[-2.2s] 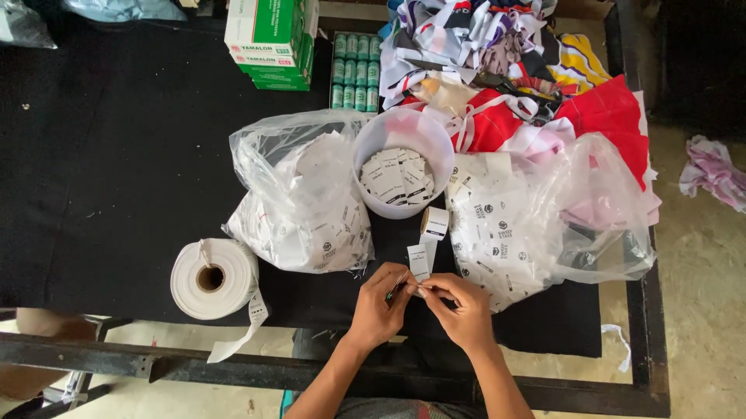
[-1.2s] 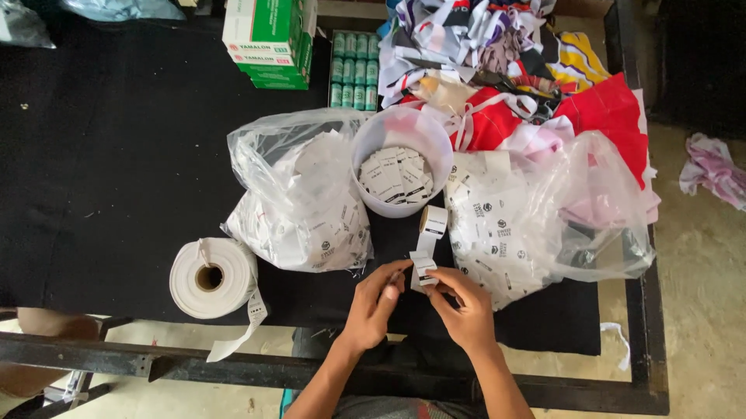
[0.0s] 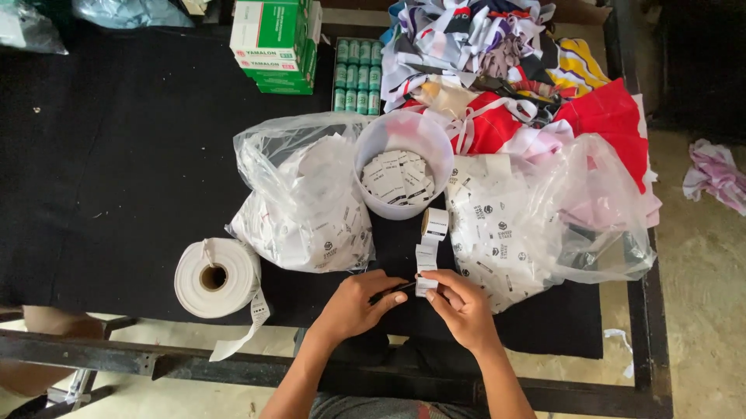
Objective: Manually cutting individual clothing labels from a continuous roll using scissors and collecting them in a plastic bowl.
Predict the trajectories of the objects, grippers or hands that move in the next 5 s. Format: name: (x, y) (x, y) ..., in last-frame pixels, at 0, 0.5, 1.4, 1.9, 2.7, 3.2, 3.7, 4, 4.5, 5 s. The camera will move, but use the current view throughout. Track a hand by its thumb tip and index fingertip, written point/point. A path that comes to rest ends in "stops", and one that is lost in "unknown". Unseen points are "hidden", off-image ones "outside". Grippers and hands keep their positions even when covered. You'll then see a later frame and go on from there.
left hand: (404, 297)/(409, 280) (404, 296)/(406, 278) (405, 293)/(407, 288) (406, 293)/(408, 289) (406, 293)/(407, 287) (407, 293)/(409, 287) (409, 293)/(411, 288) (410, 295)/(411, 289) (411, 295)/(408, 295) (413, 293)/(406, 297)

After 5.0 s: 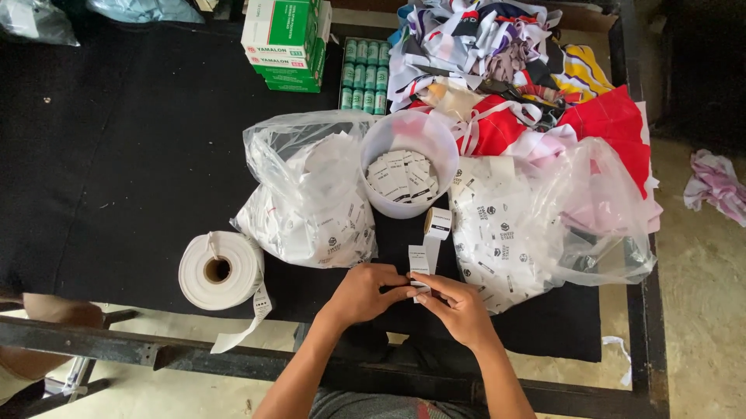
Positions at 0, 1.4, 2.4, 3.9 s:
small black thread snips: (401, 284) (404, 288) (388, 276) (375, 273)
left hand: (416, 291)/(409, 295) (422, 297)/(409, 299) (422, 285)/(386, 290) (402, 272)/(395, 287)
right hand: (419, 299)/(413, 276) (416, 301)/(415, 268) (440, 295)/(447, 292) (420, 165)/(399, 167)

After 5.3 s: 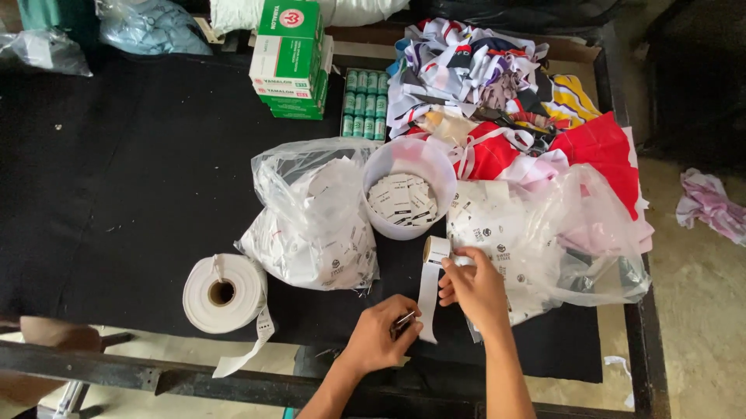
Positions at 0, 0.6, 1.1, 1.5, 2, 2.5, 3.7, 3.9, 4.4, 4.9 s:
small roll of printed white labels: (438, 251) (445, 278) (437, 315) (461, 270) (431, 256) (436, 251) (439, 238) stops
small black thread snips: (402, 322) (381, 327) (395, 308) (396, 315) (388, 336) (395, 339) (393, 334) (395, 335) (391, 324) (384, 300)
left hand: (420, 323)/(416, 319) (406, 312)/(378, 333) (421, 309)/(427, 280) (421, 312)/(423, 296) (415, 336)/(421, 336) (403, 360)/(437, 334) (423, 338)/(420, 352) (423, 337)/(421, 352) (421, 322)/(419, 339) (411, 294)/(419, 298)
right hand: (443, 260)/(448, 256) (467, 281)/(454, 273) (457, 312)/(443, 320) (472, 290)/(463, 274) (437, 264)/(423, 253) (435, 265)/(426, 250) (437, 268)/(451, 237) (438, 267)/(454, 234) (440, 308)/(422, 299) (422, 312)/(420, 304)

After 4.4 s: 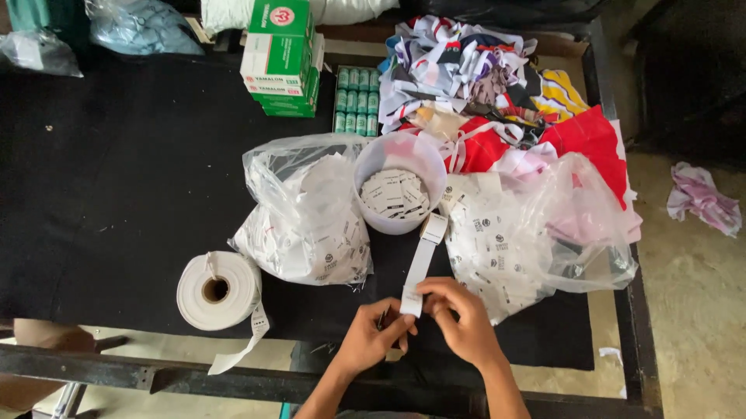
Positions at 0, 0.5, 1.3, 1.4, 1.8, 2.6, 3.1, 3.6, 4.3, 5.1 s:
small black thread snips: (385, 318) (377, 294) (375, 297) (376, 298) (375, 301) (378, 299) stops
left hand: (414, 315)/(412, 332) (404, 287)/(412, 291) (406, 296)/(405, 278) (406, 295)/(405, 278) (405, 296)/(404, 290) stops
right hand: (433, 300)/(415, 292) (416, 305)/(413, 297) (414, 300)/(414, 272) (415, 299)/(413, 272) (414, 299)/(414, 280) (414, 299)/(410, 288) (414, 299)/(410, 287) (414, 299)/(411, 292) (414, 298)/(411, 288) (415, 297)/(415, 294)

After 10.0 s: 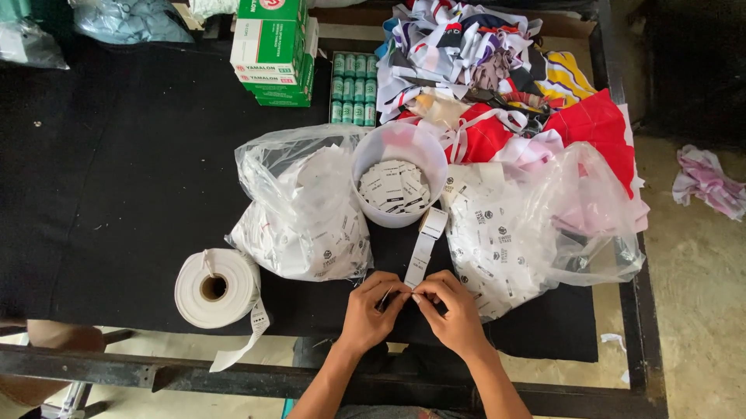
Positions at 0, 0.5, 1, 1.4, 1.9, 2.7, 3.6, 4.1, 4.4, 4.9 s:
small black thread snips: (384, 300) (378, 297) (381, 298) (382, 295) (386, 284) (394, 297) stops
left hand: (407, 293)/(409, 290) (403, 289)/(406, 285) (406, 293)/(410, 280) (407, 295)/(404, 275) (396, 284)/(403, 288) (408, 308)/(409, 285) (407, 305)/(406, 288) stops
right hand: (416, 295)/(414, 294) (419, 292)/(416, 283) (418, 296)/(414, 278) (422, 294)/(419, 288) (430, 287)/(429, 279) (431, 295)/(426, 288) (421, 293)/(416, 283) stops

